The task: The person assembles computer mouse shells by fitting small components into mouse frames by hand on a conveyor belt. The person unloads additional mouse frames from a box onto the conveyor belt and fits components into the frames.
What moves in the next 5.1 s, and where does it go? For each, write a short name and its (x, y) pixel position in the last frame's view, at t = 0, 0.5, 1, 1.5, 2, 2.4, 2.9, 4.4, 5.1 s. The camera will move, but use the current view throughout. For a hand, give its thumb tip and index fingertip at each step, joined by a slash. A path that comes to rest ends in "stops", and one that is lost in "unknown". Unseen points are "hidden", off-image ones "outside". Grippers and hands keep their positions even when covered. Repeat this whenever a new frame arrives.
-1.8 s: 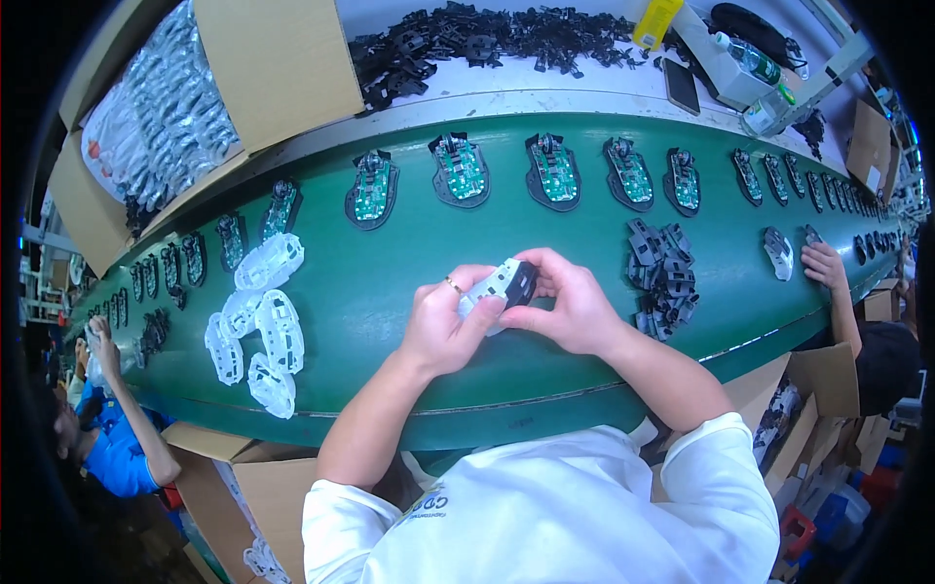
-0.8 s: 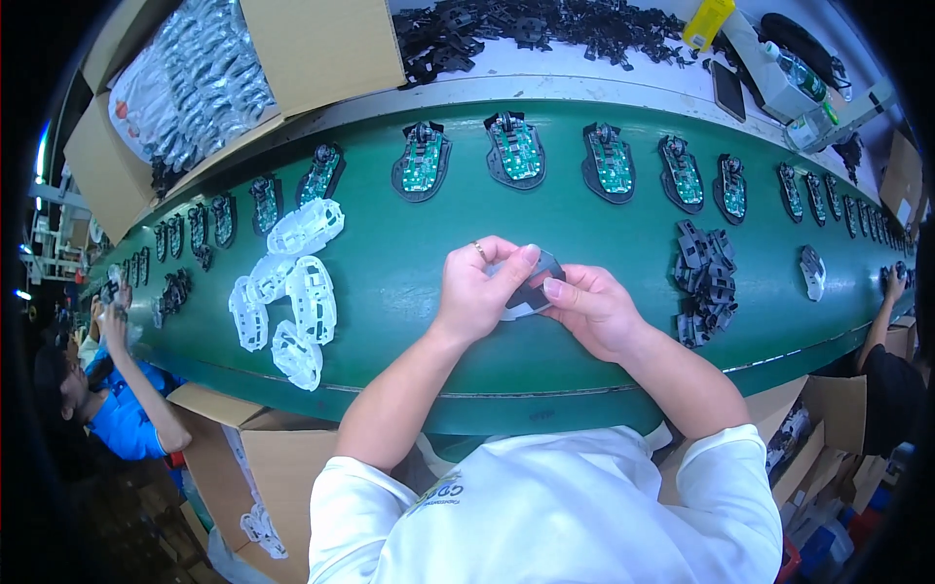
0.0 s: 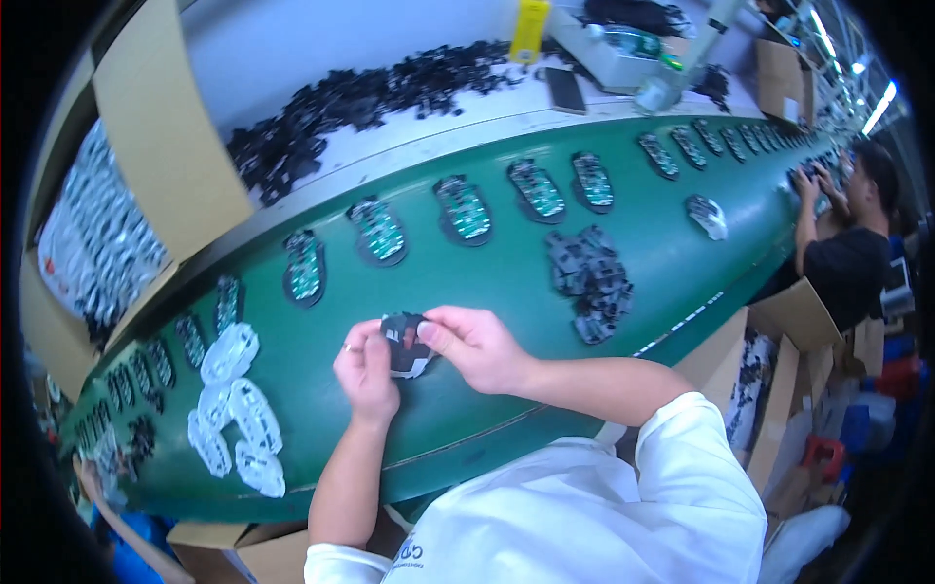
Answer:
white mouse shell with black cover: (406, 345) (679, 251) (695, 237) stops
pile of black button covers: (590, 282) (590, 282) (600, 271) (396, 361) (331, 390) (333, 371) stops
white mouse frame: (260, 469) (260, 469) (260, 469) (260, 469) (284, 471) (254, 470) (416, 309) (454, 357) (452, 361)
black button cover: hidden hidden hidden hidden hidden (421, 313) (504, 310) (494, 329) (487, 352)
left hand: (380, 336)/(388, 318) (446, 353)/(437, 327) (579, 346)/(598, 253) (417, 407)/(393, 333) (322, 447)/(271, 429) (277, 453)/(235, 445) (412, 301)/(401, 260) (449, 355)/(439, 315) (483, 352)/(448, 310)
right hand: (424, 331)/(409, 332) (684, 207)/(683, 227) (590, 319)/(593, 254) (420, 396)/(390, 337) (369, 382)/(337, 354) (431, 311)/(420, 300) (518, 322)/(500, 299) (488, 335)/(481, 284) (470, 362)/(459, 316)

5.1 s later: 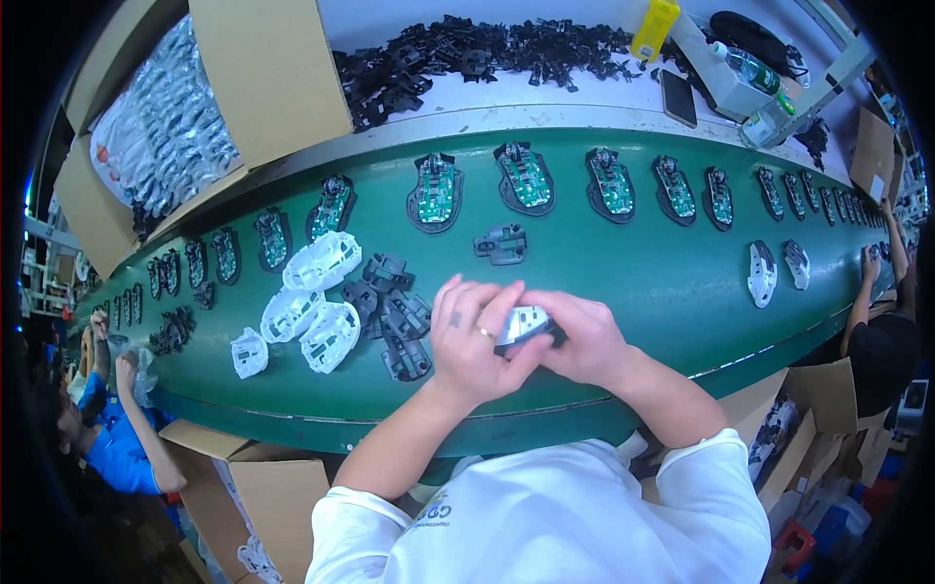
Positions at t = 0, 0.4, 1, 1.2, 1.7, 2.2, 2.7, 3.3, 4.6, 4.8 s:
pile of black button covers: (390, 314) (390, 314) (390, 314) (395, 323) (309, 350) (319, 344) stops
white mouse frame: (523, 326) (487, 330) (384, 329) (372, 324) (342, 312) (314, 299) (541, 290) (538, 271) (523, 269) (518, 265)
black button cover: (544, 333) (525, 331) (404, 320) (392, 312) (362, 291) (333, 271) (431, 271) (536, 272) (532, 223) (536, 226)
black button cover: (500, 245) (500, 245) (480, 258) hidden hidden hidden hidden hidden hidden hidden
white mouse frame: (321, 261) (321, 261) (321, 261) (337, 255) (280, 290) stops
white mouse frame: (330, 336) (330, 336) (330, 336) (357, 334) (283, 370) (271, 360) stops
white mouse frame: (292, 312) (292, 312) (292, 312) (293, 313) (271, 316) (252, 318) stops
left hand: (539, 332)/(517, 280) (519, 326)/(484, 320) (432, 341)/(378, 314) (390, 298)/(349, 271) (304, 359)/(276, 321) (317, 328)/(314, 278) (553, 285)/(525, 283) (559, 302)/(521, 238) (497, 243)/(508, 204) (463, 233)/(525, 222)
right hand: (522, 340)/(525, 290) (525, 353)/(519, 337) (494, 361)/(449, 263) (442, 373)/(395, 277) (349, 398)/(317, 317) (408, 282)/(395, 267) (580, 302)/(560, 299) (590, 61)/(595, 52) (531, 265)/(521, 249) (549, 259)/(545, 235)

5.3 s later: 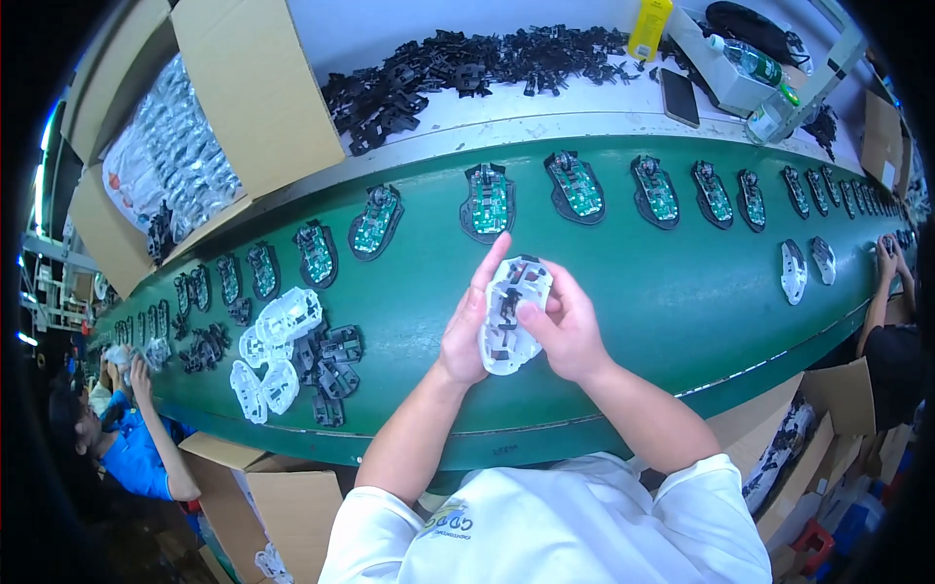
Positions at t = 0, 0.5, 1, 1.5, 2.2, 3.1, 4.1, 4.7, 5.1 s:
white mouse frame: (513, 314) (509, 314) (508, 322) (700, 252) (734, 280) stops
black button cover: (529, 264) (519, 264) (517, 271) (713, 226) (727, 268) stops
white mouse frame: (288, 315) (288, 315) (288, 315) (288, 315) (264, 301) (441, 297) (453, 317) (455, 324) (459, 337)
black button cover: hidden hidden hidden hidden (354, 347) (497, 326) (466, 319) (468, 324) (474, 329)
left hand: (469, 283)/(503, 241) (464, 292)/(500, 251) (471, 300)/(502, 250) (451, 315)/(438, 276) (281, 311)/(255, 268) (405, 275)/(448, 263) (437, 299)/(469, 281) (440, 304)/(464, 285) (442, 313)/(473, 302)
right hand: (516, 311)/(519, 266) (507, 324)/(499, 279) (511, 302)/(498, 292) (710, 234)/(711, 213) (377, 353)/(355, 341) (494, 358)/(505, 304) (471, 355)/(459, 299) (464, 357)/(466, 293) (463, 362)/(469, 288)

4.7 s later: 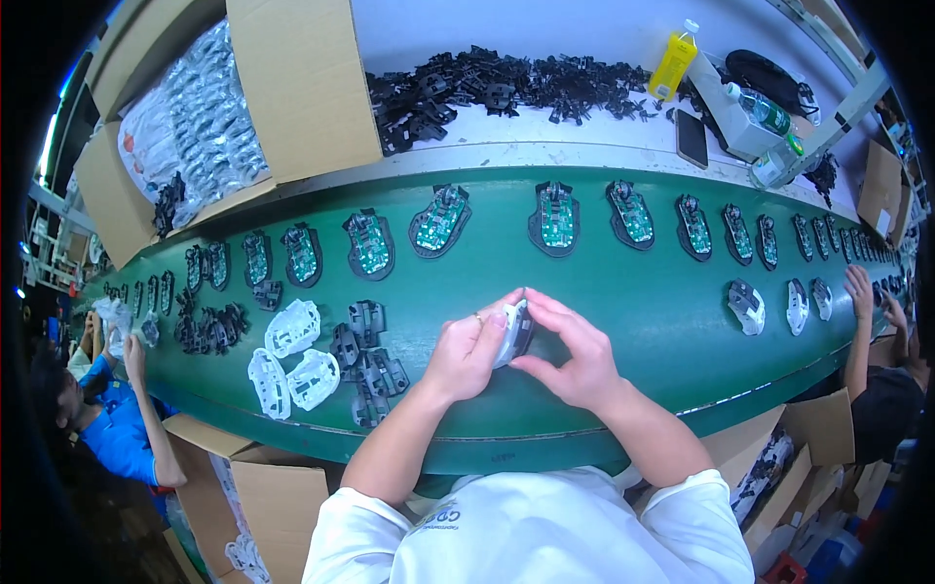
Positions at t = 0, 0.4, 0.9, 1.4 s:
white mouse frame: (508, 333) (513, 345) (504, 349) (496, 348)
black button cover: (523, 333) (530, 338) (535, 348) (508, 347)
left hand: (497, 312)/(516, 296) (501, 321)/(525, 313) (527, 353)/(515, 317) (494, 325)/(488, 339)
right hand: (516, 365)/(529, 303) (516, 370)/(533, 299) (509, 364)/(519, 310) (512, 349)/(508, 333)

